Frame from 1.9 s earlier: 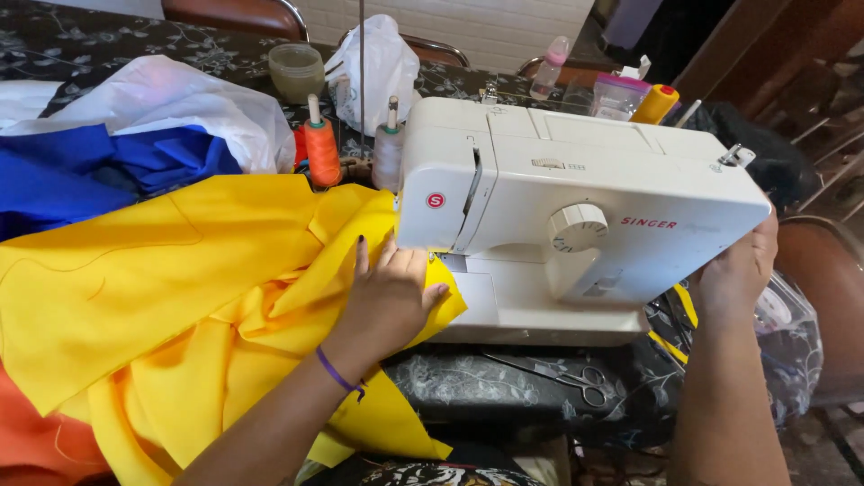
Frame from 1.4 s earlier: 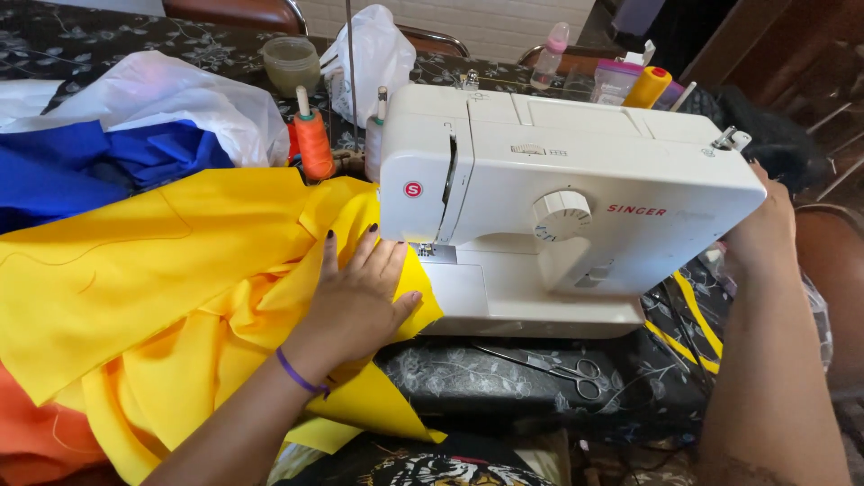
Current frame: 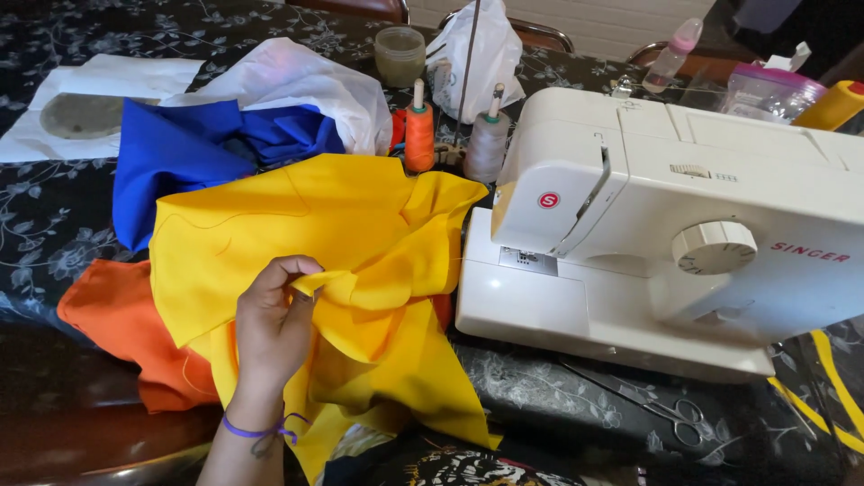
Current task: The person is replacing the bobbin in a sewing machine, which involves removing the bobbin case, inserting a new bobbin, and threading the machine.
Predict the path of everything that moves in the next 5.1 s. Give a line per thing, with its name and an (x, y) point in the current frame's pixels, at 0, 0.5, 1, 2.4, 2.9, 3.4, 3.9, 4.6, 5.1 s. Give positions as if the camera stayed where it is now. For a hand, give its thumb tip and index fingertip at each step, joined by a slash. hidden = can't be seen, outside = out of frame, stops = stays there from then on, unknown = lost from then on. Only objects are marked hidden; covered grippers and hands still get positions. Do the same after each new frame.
yellow fabric: (317, 263) (317, 262) (312, 272) (298, 257) (326, 262) (302, 273) stops
white sewing machine extension tray: (520, 302) (520, 302) (520, 302) (520, 302) (520, 302) (510, 301) (481, 295) (378, 250) (368, 257)
left hand: (309, 285)/(317, 275) (295, 297)/(299, 286) (333, 327)/(342, 315) (493, 176)/(491, 171) (341, 126)/(315, 85) (498, 285)/(470, 226) (449, 277)/(449, 240) (346, 250)/(331, 225) (458, 316)/(457, 261)

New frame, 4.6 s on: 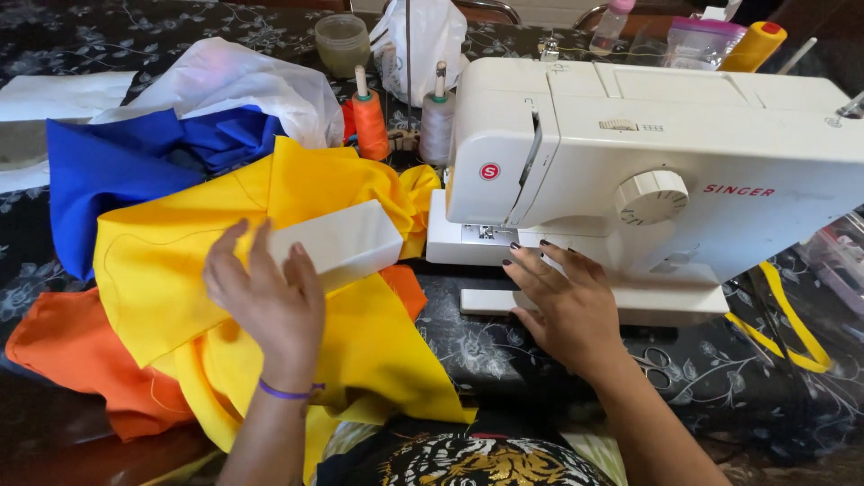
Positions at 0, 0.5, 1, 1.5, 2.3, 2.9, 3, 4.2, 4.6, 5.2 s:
hinged bobbin compartment cover: (466, 252) (467, 254) (488, 271) (480, 281) stops
metal bobbin case: hidden hidden hidden (477, 259) (525, 332) (501, 338) (500, 337) (443, 228) (446, 228) (451, 228)
small metal bobbin: hidden hidden hidden hidden hidden (503, 339) (503, 338) (522, 335) (519, 329) (519, 323)
left hand: (302, 250)/(283, 226) (429, 300)/(421, 246) (480, 270)/(472, 252) (485, 256)/(479, 259) (511, 335)/(511, 346) (509, 353)/(516, 323) (505, 351)/(510, 325) (446, 239)/(440, 217) (453, 233)/(446, 215) (523, 340)/(530, 319)
right hand: (515, 302)/(506, 265) (494, 302)/(508, 257) (476, 314)/(495, 286) (480, 318)/(496, 287) (534, 336)/(516, 312) (507, 339)/(501, 321) (507, 338)/(497, 320) (519, 348)/(533, 313) (515, 344)/(527, 314) (520, 338)/(532, 306)

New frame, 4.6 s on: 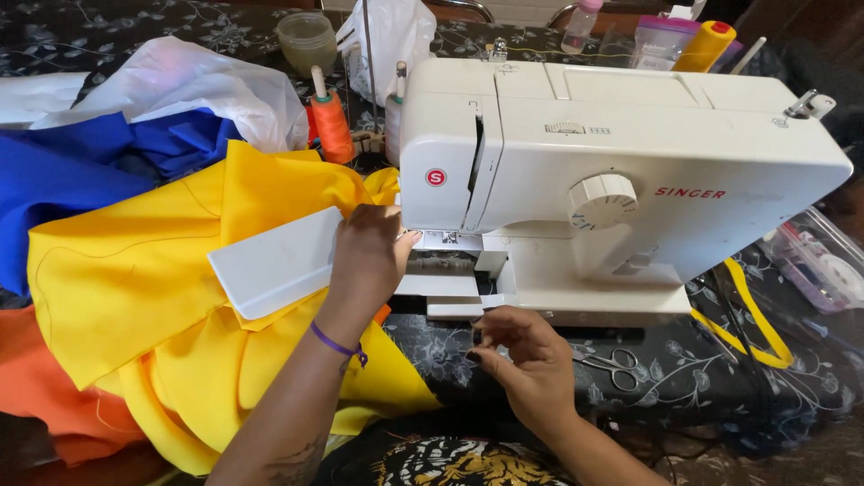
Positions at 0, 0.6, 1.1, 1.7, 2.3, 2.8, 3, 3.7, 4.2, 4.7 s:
small metal bobbin: (478, 337) (476, 332) (461, 339) (461, 411) (458, 462) (463, 484) (459, 485) (441, 485) outside (438, 478)
yellow thread strand: hidden hidden hidden (448, 295) (447, 310) (452, 352) (452, 373) hidden hidden hidden
left hand: (415, 238)/(406, 221) (480, 349)/(489, 327) (470, 354)/(472, 335) (467, 428)/(473, 403) (466, 485)/(473, 450) outside/(475, 469) outside/(473, 469) outside/(450, 481) outside/(458, 481) outside/(455, 467)
right hand: (474, 352)/(486, 321) (476, 348)/(489, 314) (488, 317)/(497, 279) (492, 349)/(478, 323) (426, 288)/(452, 234) (425, 286)/(450, 231) (424, 296)/(437, 238) outside (534, 45)/(492, 78) (579, 249)/(592, 236)

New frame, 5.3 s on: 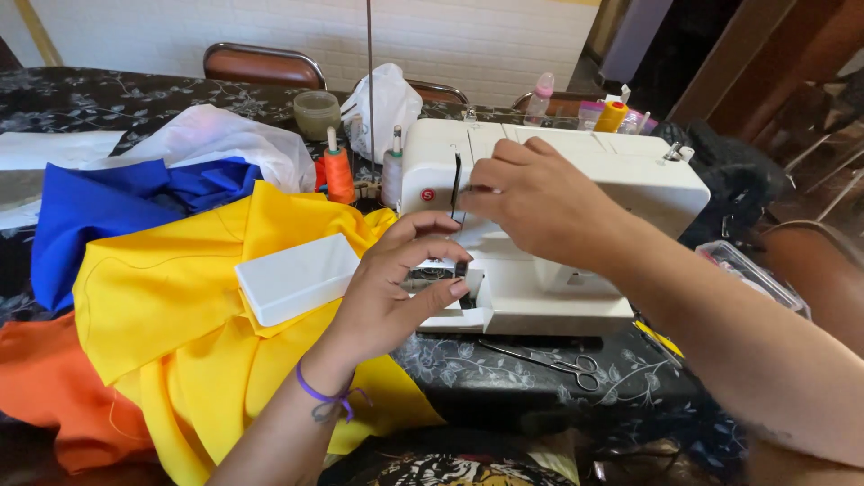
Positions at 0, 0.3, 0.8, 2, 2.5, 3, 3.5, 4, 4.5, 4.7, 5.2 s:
small metal bobbin: (460, 270) (452, 265) (465, 271) (457, 269) (479, 294) (461, 323) (441, 355) (469, 341) (465, 334) (462, 331) (472, 346)
yellow thread strand: (460, 232) (450, 234) (462, 250) (451, 239) (483, 268) (457, 403) (479, 371) (479, 359) (479, 346) (479, 341) (476, 336)
left hand: (464, 283)/(465, 263) (456, 275)/(458, 253) (468, 282)/(471, 261) (459, 277)/(461, 257) (482, 302)/(490, 286) (434, 465)/(457, 467) (437, 368)/(450, 358) (466, 345)/(478, 342) (464, 344)/(473, 331) (464, 344)/(469, 324) (474, 361)/(473, 335)
right hand: (487, 208)/(464, 209) (469, 213)/(464, 215) (475, 220)/(470, 226) (461, 215)/(470, 225) (489, 233)/(482, 237) (481, 359)/(459, 348) (523, 381)/(510, 374) (531, 364)/(540, 308) (499, 350)/(488, 352) (498, 346)/(489, 347) (492, 323)/(483, 322)

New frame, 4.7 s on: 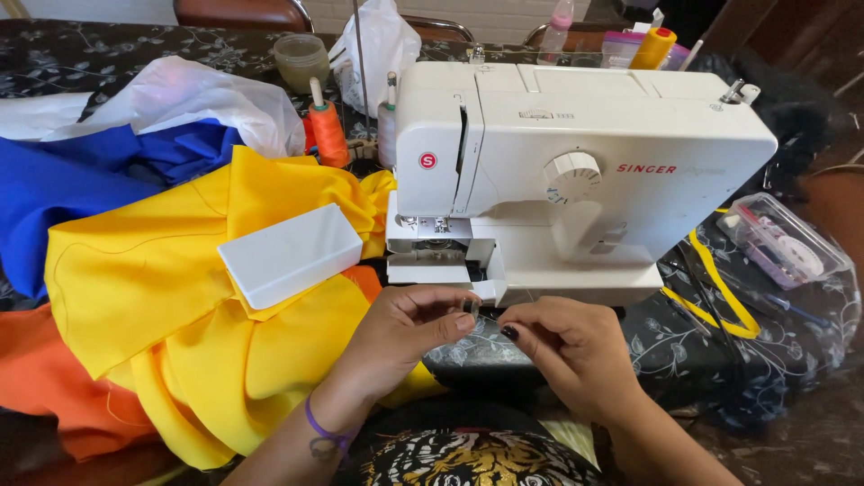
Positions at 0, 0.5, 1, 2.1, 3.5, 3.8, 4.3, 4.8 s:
small metal bobbin: (470, 308) (481, 327) (490, 331) (711, 183) (719, 96) (739, 95) stops
yellow thread strand: (489, 320) (486, 316) (494, 340) hidden (719, 103) (750, 110) (733, 115) (738, 102)
left hand: (473, 323)/(478, 299) (484, 343)/(482, 314) (488, 342)/(491, 317) (715, 205)/(718, 175) (710, 104)/(706, 103) (716, 115)/(715, 115) (723, 117)/(721, 117) (724, 126)/(725, 123)
right hand: (512, 328)/(501, 328) (504, 301)/(493, 300) (513, 328)/(504, 328) (746, 205)/(731, 167) (736, 94)/(723, 86) (781, 104)/(783, 70) (742, 107)/(745, 88) (752, 76)/(758, 60)

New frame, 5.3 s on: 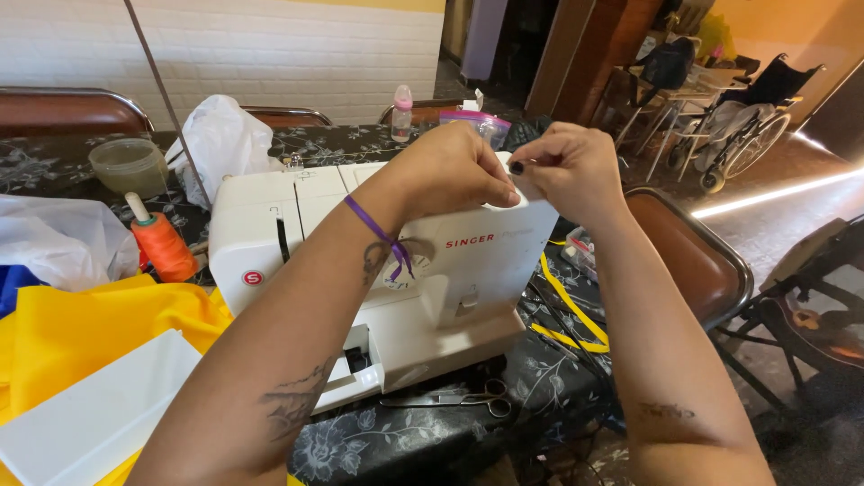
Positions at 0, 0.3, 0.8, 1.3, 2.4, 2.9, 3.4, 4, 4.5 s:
yellow thread strand: (517, 185) (521, 179) (530, 180) (530, 241) (490, 242) (498, 243) (491, 229) (491, 193) (494, 175)
left hand: (515, 201)/(516, 198) (516, 201)/(518, 197) (517, 196)/(522, 191) (529, 306)/(534, 310) (458, 316)/(458, 317) (467, 316)/(463, 318) (459, 292)/(453, 296) (456, 212)/(450, 208) (458, 174)/(447, 187)
right hand: (519, 167)/(519, 153) (517, 151)/(519, 140) (535, 172)/(538, 161) (539, 175)/(539, 168) (531, 165)/(524, 156) (545, 158)/(543, 153) (582, 183)/(584, 174) (573, 262)/(574, 249) (534, 327)/(534, 314)

